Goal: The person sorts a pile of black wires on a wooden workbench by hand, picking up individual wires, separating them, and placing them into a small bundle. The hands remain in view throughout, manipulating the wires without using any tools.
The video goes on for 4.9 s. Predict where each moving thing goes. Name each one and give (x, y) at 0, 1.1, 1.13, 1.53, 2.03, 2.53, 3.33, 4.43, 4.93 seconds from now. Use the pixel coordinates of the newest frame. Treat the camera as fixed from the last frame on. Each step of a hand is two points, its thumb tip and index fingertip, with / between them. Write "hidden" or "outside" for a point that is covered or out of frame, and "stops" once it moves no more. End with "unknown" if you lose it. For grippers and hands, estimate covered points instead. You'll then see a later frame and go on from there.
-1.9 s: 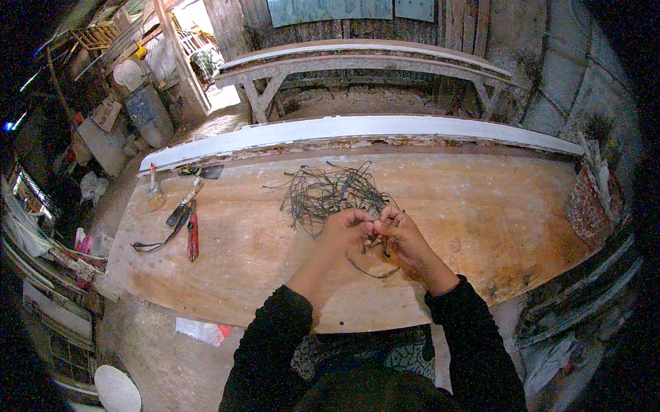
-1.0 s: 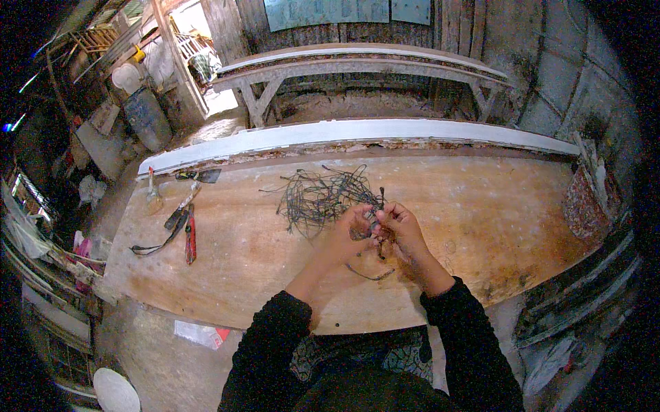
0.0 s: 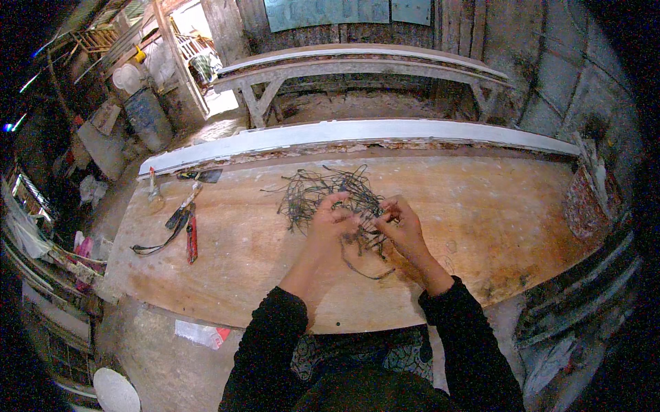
black wire strand: (367, 217) (358, 227) (358, 226) (393, 227) (344, 227) (384, 224) (341, 227) (341, 226) (380, 222)
left hand: (359, 222)/(350, 200) (346, 212)/(344, 213) (350, 215)/(347, 215) (384, 244)/(379, 240) (334, 204)/(332, 205) (369, 240)/(368, 236) (334, 205)/(334, 206) (333, 203)/(330, 204) (365, 232)/(365, 229)
right hand: (378, 219)/(380, 206) (371, 238)/(371, 233) (373, 233)/(374, 229) (398, 202)/(399, 198) (358, 252)/(358, 248) (390, 207)/(393, 201) (356, 257)/(351, 250) (359, 248)/(356, 243) (382, 215)/(383, 206)

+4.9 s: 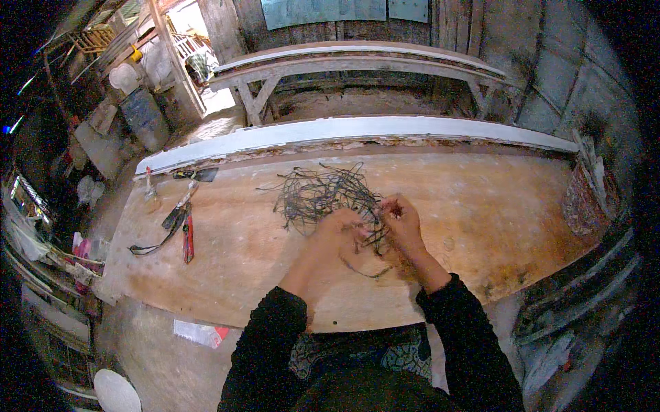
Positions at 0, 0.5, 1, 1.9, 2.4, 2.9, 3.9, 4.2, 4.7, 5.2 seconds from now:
black wire strand: (374, 219) (363, 208) (346, 224) (340, 221) (352, 224) (382, 221) (359, 213) (385, 222) (377, 217) (334, 220)
left hand: (359, 230)/(360, 227) (346, 211)/(341, 211) (337, 208)/(335, 207) (328, 200)/(324, 202) (342, 218)/(347, 213) (379, 251)/(376, 245) (345, 216)/(344, 214) (382, 247)/(382, 244) (365, 227)/(363, 224) (313, 196)/(311, 195)
right hand: (377, 213)/(378, 204) (382, 208)/(380, 203) (357, 242)/(354, 235) (357, 239)/(356, 235) (358, 236)/(358, 232) (384, 204)/(380, 198) (370, 218)/(373, 214) (383, 204)/(385, 203) (386, 201)/(390, 198) (355, 235)/(358, 236)

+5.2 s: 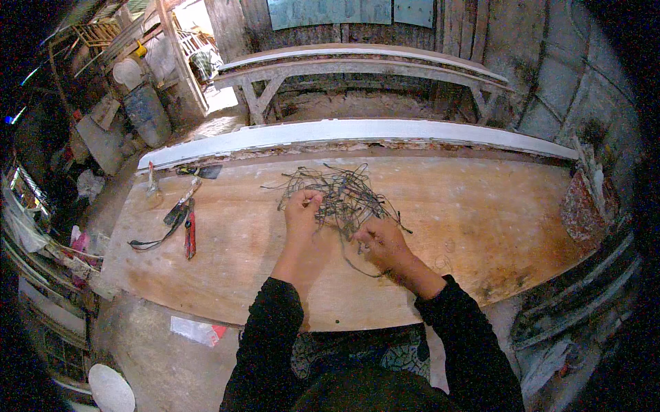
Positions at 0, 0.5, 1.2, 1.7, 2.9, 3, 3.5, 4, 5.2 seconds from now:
black wire strand: (339, 219) (372, 213) hidden hidden hidden hidden hidden hidden hidden
black wire strand: (361, 272) (361, 272) (338, 233) (363, 213) (366, 212) (369, 213) (379, 192) (382, 185) (376, 219)
left hand: (320, 195)/(318, 195) (337, 222)/(328, 224) (342, 216)/(339, 213) (343, 214)/(345, 208) (330, 206)/(334, 200) (331, 206)/(334, 201) (328, 204)/(330, 199) (325, 208)/(324, 206) (364, 223)/(365, 227)
right hand: (360, 235)/(363, 236) (384, 211)/(390, 213) (392, 197)/(383, 193) (373, 222)/(370, 229) (377, 222)/(371, 228) (379, 221)/(373, 224) (411, 195)/(400, 187) (426, 183)/(422, 171) (370, 225)/(372, 225)

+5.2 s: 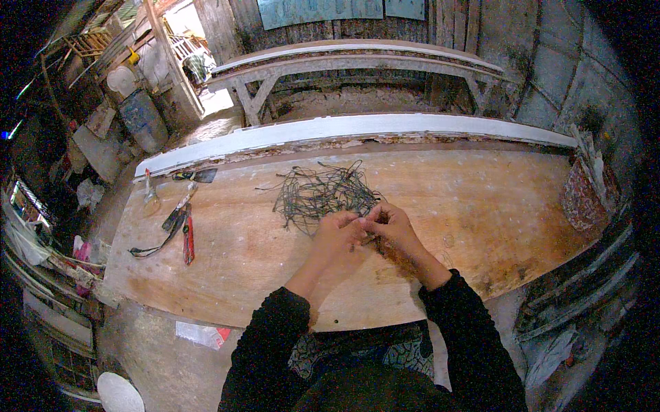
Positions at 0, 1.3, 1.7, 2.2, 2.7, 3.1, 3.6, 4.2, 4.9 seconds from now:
left hand: (359, 221)/(360, 225) (359, 217)/(356, 215) (358, 218)/(357, 217) (362, 220)/(358, 207) (361, 221)/(356, 204) (363, 221)/(352, 205) (359, 224)/(355, 210) (361, 219)/(348, 203) (357, 219)/(356, 215)

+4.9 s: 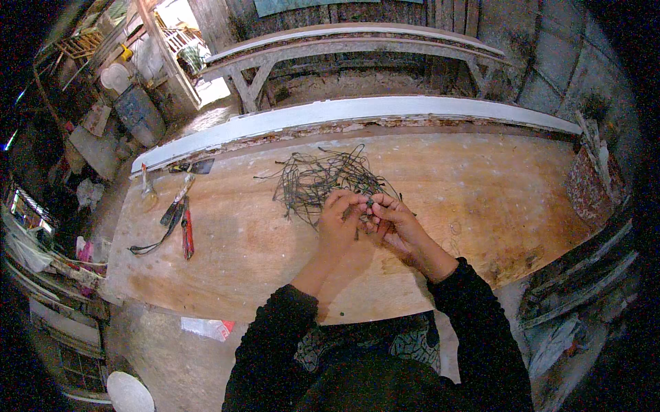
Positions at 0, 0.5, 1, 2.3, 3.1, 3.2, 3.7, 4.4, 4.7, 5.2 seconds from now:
black wire strand: (369, 205) (366, 205) (369, 205) (371, 213) (379, 220) (377, 220) (375, 219) (371, 200) (377, 201) (370, 208)
left hand: (362, 206)/(361, 202) (359, 208)/(359, 204) (365, 209)/(364, 205) (369, 212)/(366, 212) (362, 210)/(365, 204) (370, 216)/(370, 204) (370, 211)/(366, 209) (360, 200)/(355, 186) (369, 209)/(368, 200) (357, 207)/(358, 211)
right hand: (377, 205)/(371, 202) (372, 208)/(370, 205) (373, 208)/(374, 206) (374, 211)/(374, 208) (382, 206)/(382, 200) (383, 205)/(384, 200) (375, 212)/(382, 204) (375, 205)/(379, 197) (380, 198)/(386, 185) (376, 196)/(370, 196)

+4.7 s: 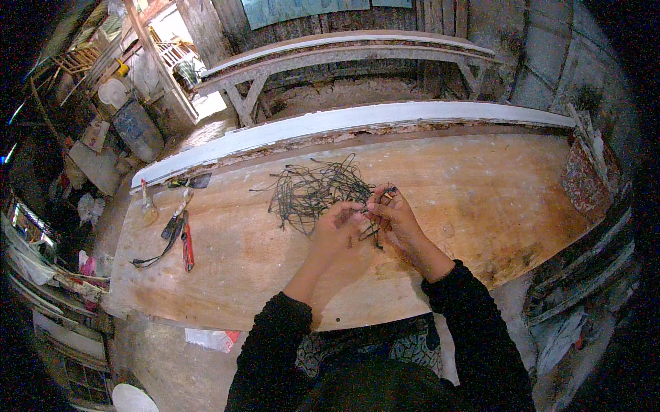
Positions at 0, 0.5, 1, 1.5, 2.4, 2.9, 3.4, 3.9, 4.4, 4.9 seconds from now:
black wire strand: (368, 209) (361, 216) (358, 210) (346, 209) (353, 216) (352, 202) (339, 222) (347, 201) (343, 216) (372, 211)
left hand: (361, 217)/(359, 208) (349, 216)/(350, 219) (331, 211)/(336, 214) (316, 201)/(318, 204) (347, 212)/(345, 216) (334, 204)/(330, 207) (322, 197)/(328, 200) (327, 201)/(325, 198) (330, 203)/(328, 202) (365, 231)/(362, 229)
right hand: (371, 206)/(376, 193) (367, 204)/(361, 204) (381, 194)/(370, 190) (381, 198)/(370, 190) (361, 217)/(365, 207) (377, 200)/(380, 198) (351, 236)/(357, 237) (368, 202)/(371, 205) (368, 225)/(361, 222) (374, 201)/(379, 196)

